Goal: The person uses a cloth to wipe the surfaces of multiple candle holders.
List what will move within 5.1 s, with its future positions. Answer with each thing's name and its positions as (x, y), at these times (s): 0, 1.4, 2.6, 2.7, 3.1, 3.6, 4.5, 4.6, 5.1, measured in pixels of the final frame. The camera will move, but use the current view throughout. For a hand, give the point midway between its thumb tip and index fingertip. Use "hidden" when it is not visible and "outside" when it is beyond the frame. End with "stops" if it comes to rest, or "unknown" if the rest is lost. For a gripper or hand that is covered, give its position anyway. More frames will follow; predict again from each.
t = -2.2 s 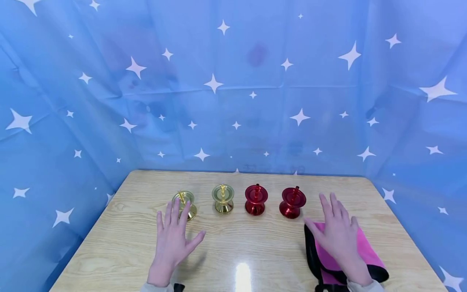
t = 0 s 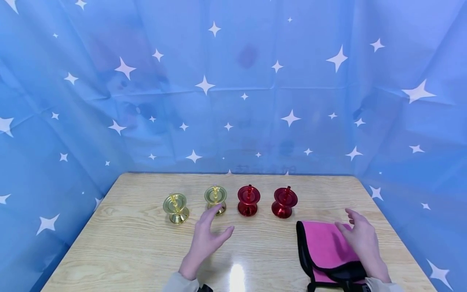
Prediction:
left hand: (233, 216) (282, 222) (289, 206) (290, 206) (291, 205) (290, 205) (289, 208) stops
right hand: (348, 218) (352, 223) (353, 234) (353, 233) (352, 230) (351, 231) (351, 227) (351, 226) (354, 222)

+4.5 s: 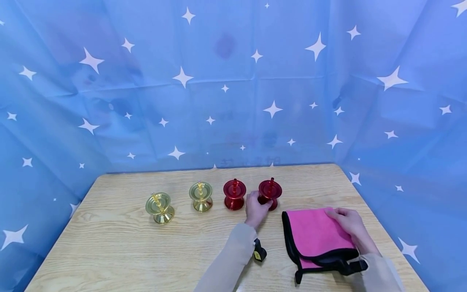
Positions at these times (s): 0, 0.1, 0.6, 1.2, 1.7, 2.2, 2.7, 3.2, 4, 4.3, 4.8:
red metallic candle holder: (269, 194) (269, 194) (268, 198) (267, 203) (260, 203) stops
pink cloth with black trim: (319, 238) (318, 237) (318, 235) (316, 228) (307, 222) (292, 211) (286, 212) (282, 210) (276, 209) (281, 206) (274, 210)
left hand: (275, 199) (275, 199) (274, 201) (273, 207) (266, 208) (262, 211) (262, 212) (261, 210) stops
right hand: (334, 214) (334, 213) (336, 209) (337, 201) (327, 195) (314, 186) (297, 192) (290, 193) (284, 194) (292, 187) (284, 198)

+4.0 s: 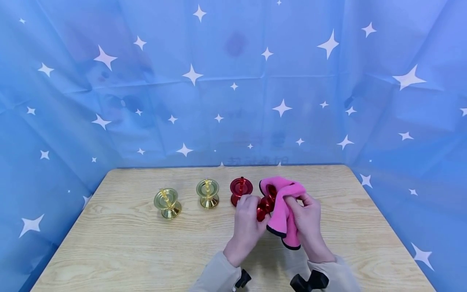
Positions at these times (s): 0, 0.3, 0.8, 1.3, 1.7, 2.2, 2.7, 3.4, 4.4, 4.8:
red metallic candle holder: (266, 203) (266, 202) (265, 200) (265, 203) (261, 200) (260, 198) (257, 196) (266, 202) stops
pink cloth with black trim: (283, 209) (287, 206) (281, 209) (281, 210) (289, 203) (277, 209) (274, 207) (284, 200) (280, 225) (273, 220)
right hand: (291, 194) (299, 187) (291, 198) (293, 197) (306, 195) (286, 196) (285, 200) (292, 188) (289, 202) (277, 195)

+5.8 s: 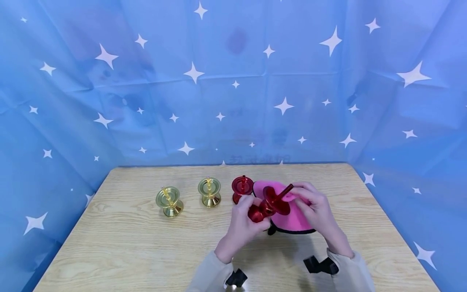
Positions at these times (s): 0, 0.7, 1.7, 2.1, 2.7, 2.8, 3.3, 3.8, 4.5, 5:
red metallic candle holder: (271, 204) (268, 202) (268, 195) (274, 196) (278, 196) (278, 195) (277, 190) (272, 185) (266, 181) (275, 187)
pink cloth with black trim: (289, 214) (292, 216) (280, 228) (285, 229) (286, 229) (285, 229) (282, 223) (278, 221) (277, 213) (278, 220)
left hand: (272, 213) (270, 211) (272, 207) (278, 210) (278, 210) (275, 207) (272, 202) (267, 198) (262, 196) (269, 200)
right hand: (294, 196) (294, 192) (290, 198) (294, 198) (298, 199) (297, 198) (296, 193) (289, 195) (279, 200) (283, 192)

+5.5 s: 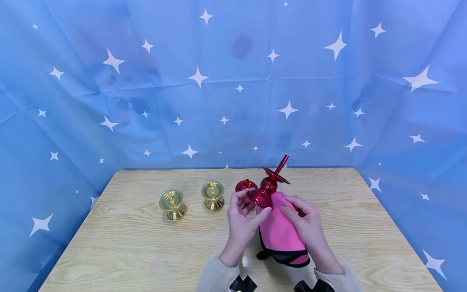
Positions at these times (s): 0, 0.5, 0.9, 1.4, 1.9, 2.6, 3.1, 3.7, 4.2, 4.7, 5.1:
red metallic candle holder: (269, 185) (278, 187) (272, 184) (267, 185) (279, 193) (277, 188) (279, 191) (280, 193) (282, 196) (283, 194) (287, 195)
pink cloth with black trim: (282, 229) (291, 210) (289, 206) (276, 225) (284, 225) (289, 232) (293, 233) (296, 233) (297, 236) (305, 236) (315, 239)
left hand: (266, 200) (271, 205) (267, 204) (264, 202) (274, 209) (276, 201) (280, 204) (286, 202) (288, 202) (289, 199) (293, 201)
right hand: (286, 201) (275, 196) (270, 202) (284, 201) (290, 193) (297, 202) (299, 205) (301, 206) (305, 207) (320, 209) (332, 211)

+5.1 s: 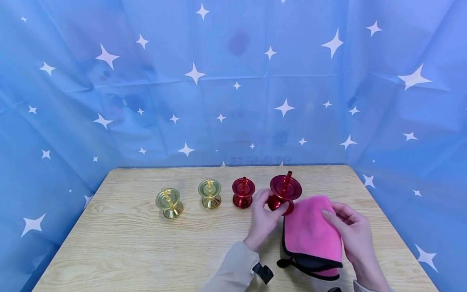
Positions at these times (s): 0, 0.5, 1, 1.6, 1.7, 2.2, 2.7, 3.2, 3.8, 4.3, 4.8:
pink cloth with black trim: (312, 236) (320, 241) (319, 242) (319, 243) (320, 243) (320, 243) (319, 242) (318, 241) (317, 239) (312, 237) (312, 237)
left hand: (290, 198) (290, 195) (291, 194) (287, 195) (286, 195) (286, 196) (284, 197) (282, 198) (268, 205) (249, 203) (247, 197)
right hand: (328, 208) (337, 212) stops

